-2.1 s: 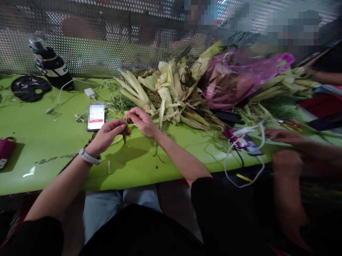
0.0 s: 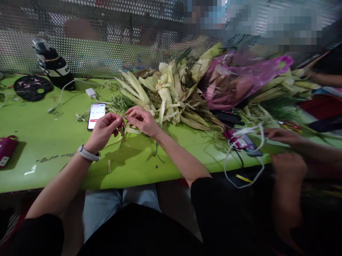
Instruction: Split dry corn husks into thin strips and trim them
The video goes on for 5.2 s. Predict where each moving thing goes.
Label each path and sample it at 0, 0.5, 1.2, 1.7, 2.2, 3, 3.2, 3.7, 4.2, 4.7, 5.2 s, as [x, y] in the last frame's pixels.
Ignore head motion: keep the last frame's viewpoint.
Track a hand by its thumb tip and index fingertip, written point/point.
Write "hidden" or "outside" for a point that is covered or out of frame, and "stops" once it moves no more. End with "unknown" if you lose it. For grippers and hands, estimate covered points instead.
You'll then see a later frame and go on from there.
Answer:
left hand: [122, 119]/[120, 121] [127, 128]/[126, 128] [126, 126]/[124, 128] [122, 125]/[122, 126] [122, 128]/[122, 126] [125, 131]/[124, 128] [124, 131]/[124, 128] [123, 129]/[122, 126] [122, 129]/[121, 126] [120, 125]/[122, 121] [121, 125]/[125, 121]
right hand: [125, 119]/[129, 122] [124, 123]/[128, 124] [123, 124]/[129, 129] [123, 123]/[130, 127] [125, 134]/[129, 134] [133, 132]/[124, 124] [129, 135]/[122, 127] [126, 133]/[127, 129] [126, 133]/[125, 132] [127, 127]/[125, 126] [126, 123]/[125, 122]

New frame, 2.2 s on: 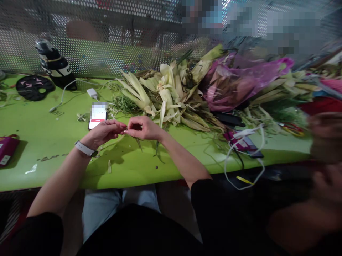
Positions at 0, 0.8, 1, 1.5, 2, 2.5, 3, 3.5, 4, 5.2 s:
small piece of corn husk strips: [128, 133] [130, 132] [129, 133] [125, 132] [125, 131] [124, 127] [124, 124] stops
right hand: [126, 134]/[130, 134] [133, 132]/[124, 124] [130, 135]/[123, 127] [127, 133]/[127, 129] [127, 133]/[126, 131] [127, 127]/[126, 126] [127, 123]/[126, 122] [130, 119]/[130, 118] stops

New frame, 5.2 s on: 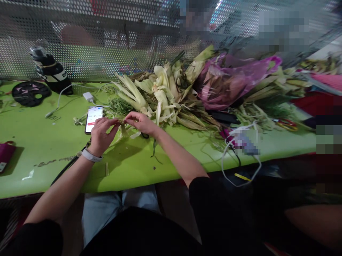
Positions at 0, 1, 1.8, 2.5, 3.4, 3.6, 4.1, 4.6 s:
left hand: [119, 125]/[119, 122] [118, 129]/[120, 131] [116, 128]/[115, 130] [110, 120]/[110, 121] [118, 127]/[116, 127] [118, 127]/[118, 129] [119, 126]/[119, 126] [125, 133]/[122, 130]

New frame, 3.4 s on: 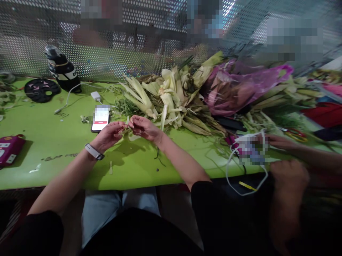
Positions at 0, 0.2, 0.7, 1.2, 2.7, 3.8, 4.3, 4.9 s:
small piece of corn husk strips: [127, 125] [128, 127] [130, 128] [130, 131] [129, 132] [127, 131] [125, 133] [123, 132]
left hand: [124, 126]/[123, 126] [125, 127]/[125, 129] [125, 126]/[125, 126] [131, 133]/[128, 130] [126, 129]/[125, 126] [125, 129]/[124, 126] [125, 131]/[123, 126] [121, 130]/[121, 125]
right hand: [130, 119]/[133, 124] [131, 121]/[134, 124] [131, 121]/[132, 123] [129, 125]/[130, 127] [129, 126]/[130, 128] [128, 129]/[129, 130] [128, 134]/[124, 130] [127, 134]/[123, 128]

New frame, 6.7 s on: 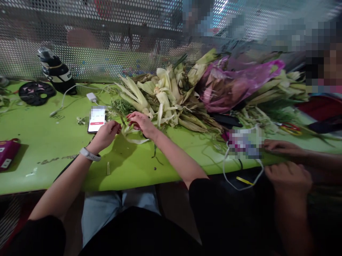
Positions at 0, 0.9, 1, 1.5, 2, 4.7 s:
left hand: [120, 126]/[120, 131] [122, 126]/[120, 129] [122, 127]/[121, 129] [118, 119]/[118, 132] [128, 133]/[129, 134] [131, 135]/[131, 139]
right hand: [129, 119]/[130, 120] [132, 126]/[132, 125] [132, 126]/[133, 126] [135, 121]/[137, 120] [128, 140]/[126, 142] unknown

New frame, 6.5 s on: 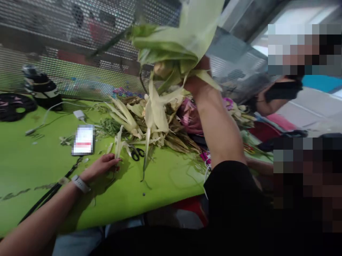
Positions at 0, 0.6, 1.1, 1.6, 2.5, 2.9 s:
small piece of corn husk strips: [118, 149] [117, 158] [106, 142] [113, 143] stops
large pale green corn husk bundle: [174, 50] outside outside stops
left hand: [123, 160]/[119, 164] [123, 164]/[118, 167] [111, 149]/[114, 150] [115, 150]/[116, 153] [111, 148]/[113, 150] [116, 151]/[116, 150]
right hand: [188, 47]/[181, 67] outside [114, 135]/[116, 144] [114, 140]/[114, 139] [115, 140]/[117, 139] [113, 142]/[117, 144]

